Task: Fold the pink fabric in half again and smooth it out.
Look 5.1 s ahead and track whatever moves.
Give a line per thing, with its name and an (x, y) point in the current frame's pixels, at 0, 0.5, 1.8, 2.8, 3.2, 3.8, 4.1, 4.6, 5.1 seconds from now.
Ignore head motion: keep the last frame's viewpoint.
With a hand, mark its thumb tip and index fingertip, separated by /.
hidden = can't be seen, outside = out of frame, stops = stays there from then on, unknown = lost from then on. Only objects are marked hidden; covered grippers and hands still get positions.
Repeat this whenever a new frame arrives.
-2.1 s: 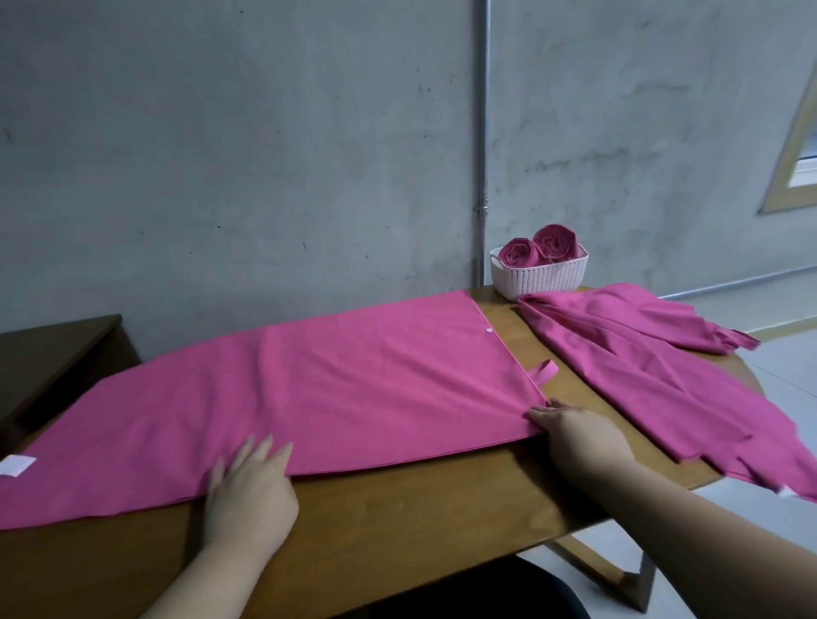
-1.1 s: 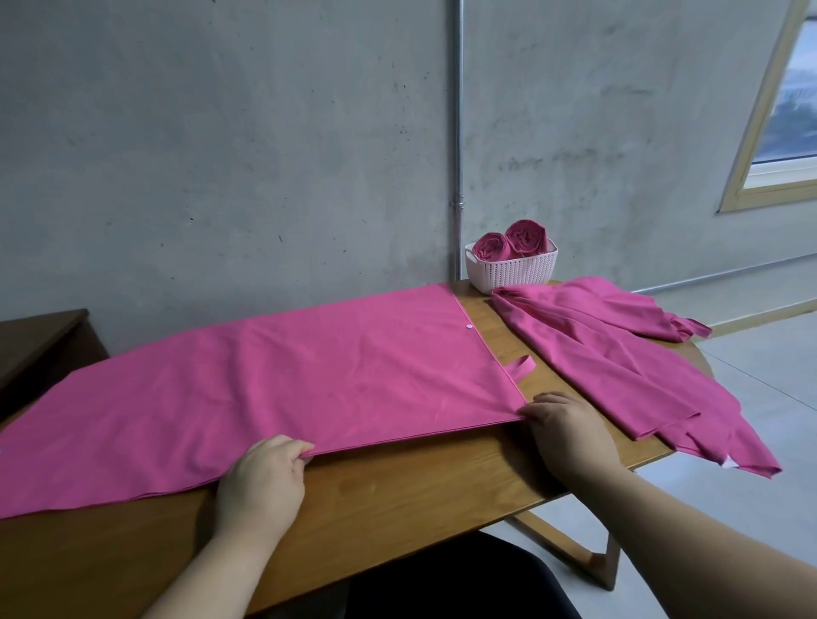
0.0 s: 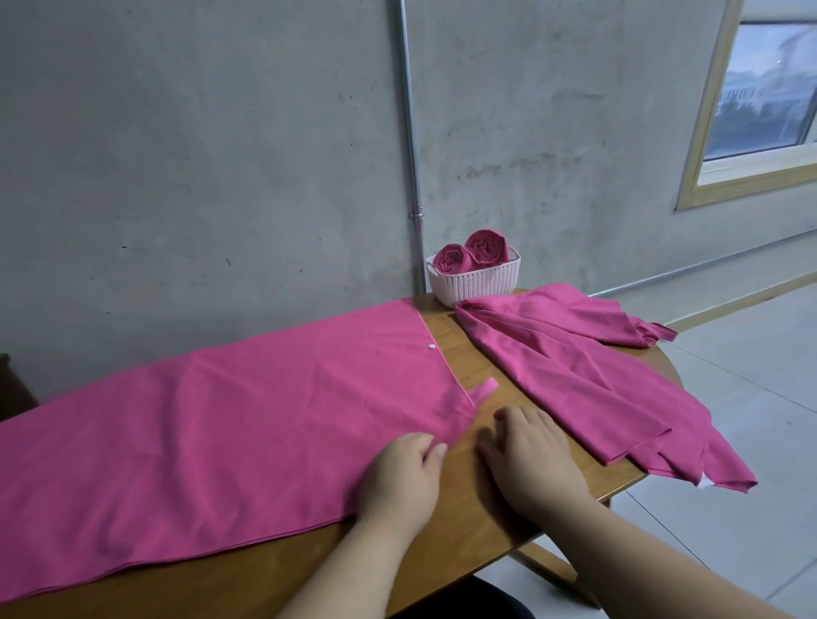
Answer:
large flat pink fabric with strap: (236, 428) (249, 432) (256, 426) (261, 421) (267, 421) stops
left hand: (438, 439)/(434, 459) (418, 428)/(392, 468) (465, 462)/(451, 473) (484, 472)/(468, 435) (460, 425)/(456, 397) (487, 458)/(470, 401) stops
right hand: (485, 430)/(496, 413) (477, 408)/(472, 401) (509, 396)/(494, 374) (478, 398)/(492, 397) (493, 398)/(504, 387) (491, 384)/(498, 379) (513, 377)/(503, 368) (499, 376)/(507, 374) (494, 370)/(514, 378)

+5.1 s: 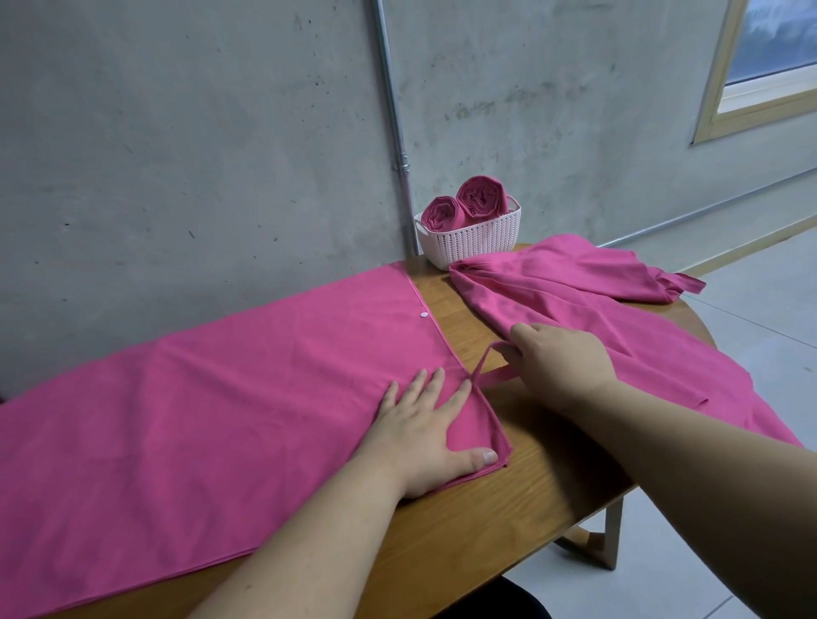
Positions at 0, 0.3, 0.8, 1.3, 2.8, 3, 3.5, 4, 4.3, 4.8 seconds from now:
large flat pink fabric with strap: (232, 419) (229, 423) (197, 424) (154, 469) (138, 579) (169, 552) (171, 574) (172, 567) (184, 550) (176, 557)
left hand: (492, 449)/(468, 376) (475, 424)/(466, 381) (290, 464)/(279, 418) (244, 597)/(275, 492) outside/(92, 608) outside/(62, 615) outside outside/(59, 616) outside/(44, 585) outside/(9, 598)
right hand: (494, 341)/(519, 348) (511, 364)/(535, 367) (439, 421)/(447, 398) (417, 542)/(407, 453) (412, 567)/(415, 515) (391, 553)/(407, 467) (405, 561)/(418, 493) (361, 572)/(382, 464) (326, 524)/(346, 450) (241, 550)/(274, 468)

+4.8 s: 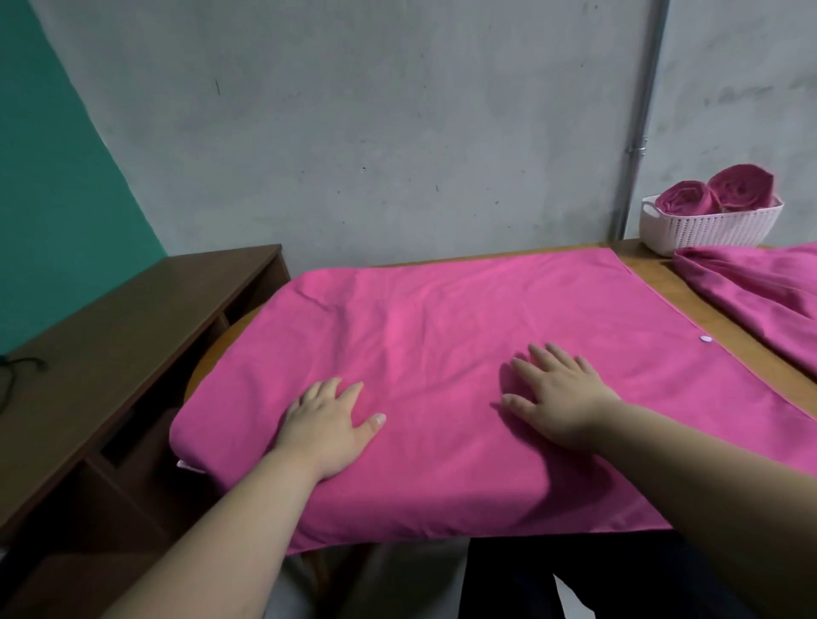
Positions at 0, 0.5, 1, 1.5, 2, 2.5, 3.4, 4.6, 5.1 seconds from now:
large flat pink fabric with strap: (453, 389) (448, 389) (448, 386) (449, 383) (462, 376) (477, 353) (465, 350) (439, 350) (438, 352)
left hand: (384, 412)/(359, 376) (398, 405)/(384, 368) (408, 391)/(392, 358) (433, 359)/(411, 331) (489, 343)/(471, 315) (532, 288)/(519, 270) (479, 279)/(472, 263) (312, 275)/(309, 289) (297, 283)/(285, 288)
right hand: (501, 399)/(515, 361) (474, 398)/(481, 358) (485, 389)/(487, 353) (533, 347)/(538, 319) (544, 339)/(551, 317) (548, 280)/(554, 268) (510, 266)/(527, 255) (398, 281)/(407, 267) (398, 280)/(407, 266)

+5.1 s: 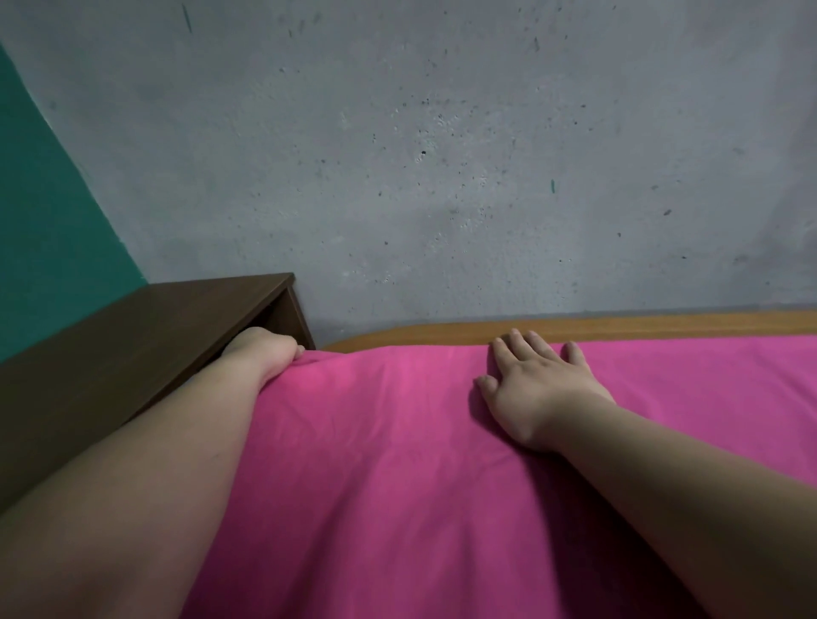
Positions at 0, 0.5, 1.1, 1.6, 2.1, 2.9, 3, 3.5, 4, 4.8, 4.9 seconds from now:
large flat pink fabric with strap: (562, 530) (559, 522) (550, 521) (551, 522) (550, 528) (541, 523) (541, 523) (536, 519) (525, 527) (536, 527) (537, 527)
left hand: (298, 351)/(280, 355) (271, 322)/(267, 337) (399, 365)/(379, 337) (385, 362)/(375, 339) (335, 376)/(310, 344) (269, 344)/(274, 343) (271, 344)/(278, 344) (272, 342)/(264, 324) (357, 413)/(324, 365) (375, 387)/(362, 352) (386, 377)/(386, 346)
right hand: (480, 370)/(496, 333) (479, 370)/(495, 334) (479, 371)/(495, 334) (471, 376)/(487, 347) (477, 378)/(491, 359) (476, 376)/(489, 352) (476, 376)/(489, 352) (470, 377)/(490, 338) (471, 380)/(493, 334) (444, 397)/(443, 368) (472, 395)/(476, 356)

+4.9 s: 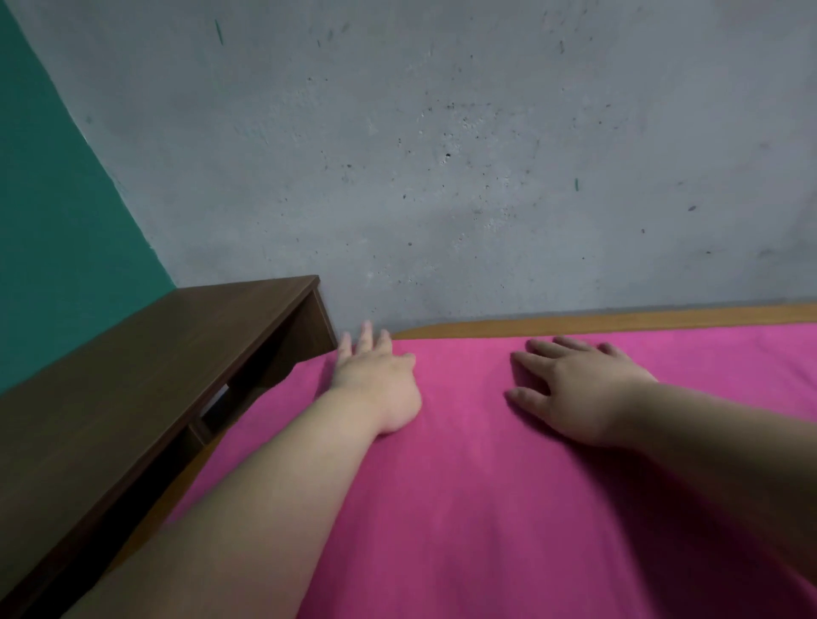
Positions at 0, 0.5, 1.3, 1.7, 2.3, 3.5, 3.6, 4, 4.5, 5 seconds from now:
large flat pink fabric with strap: (574, 517) (635, 552) (674, 530) (707, 559) hidden hidden outside outside outside outside
left hand: (419, 375)/(416, 344) (561, 388)/(535, 350) (642, 378)/(606, 334) (641, 377)/(600, 350) unknown
right hand: (506, 391)/(506, 353) (662, 384)/(661, 336) outside outside unknown

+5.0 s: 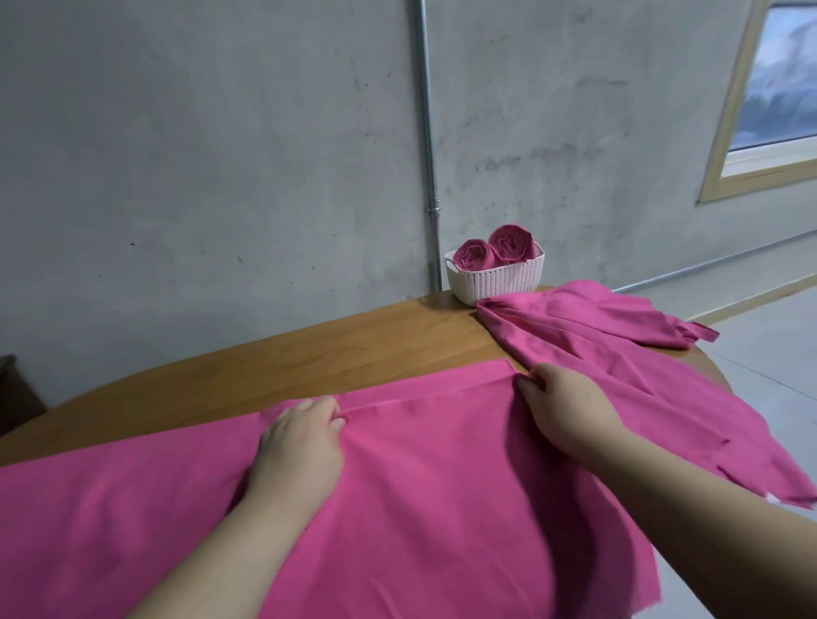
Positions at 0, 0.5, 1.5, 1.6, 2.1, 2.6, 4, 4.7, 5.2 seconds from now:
large flat pink fabric with strap: (313, 530) (333, 486) (335, 477) (331, 481) (332, 477) (335, 486) (310, 491) (302, 494) (310, 500)
left hand: (335, 417)/(336, 424) (343, 399)/(345, 405) (343, 391)/(343, 398) (344, 391)/(343, 398) (346, 390)/(343, 398) (348, 389)/(341, 399) (317, 381)/(315, 389) (314, 399)/(311, 399) (234, 404)/(237, 413)
right hand: (520, 375)/(534, 395) (495, 372)/(508, 381) (497, 350)/(503, 345) (499, 356)/(508, 352) (421, 380)/(450, 353) (454, 370)/(488, 341) (369, 381)/(371, 364) (337, 392)/(337, 369) (335, 394)/(336, 374)

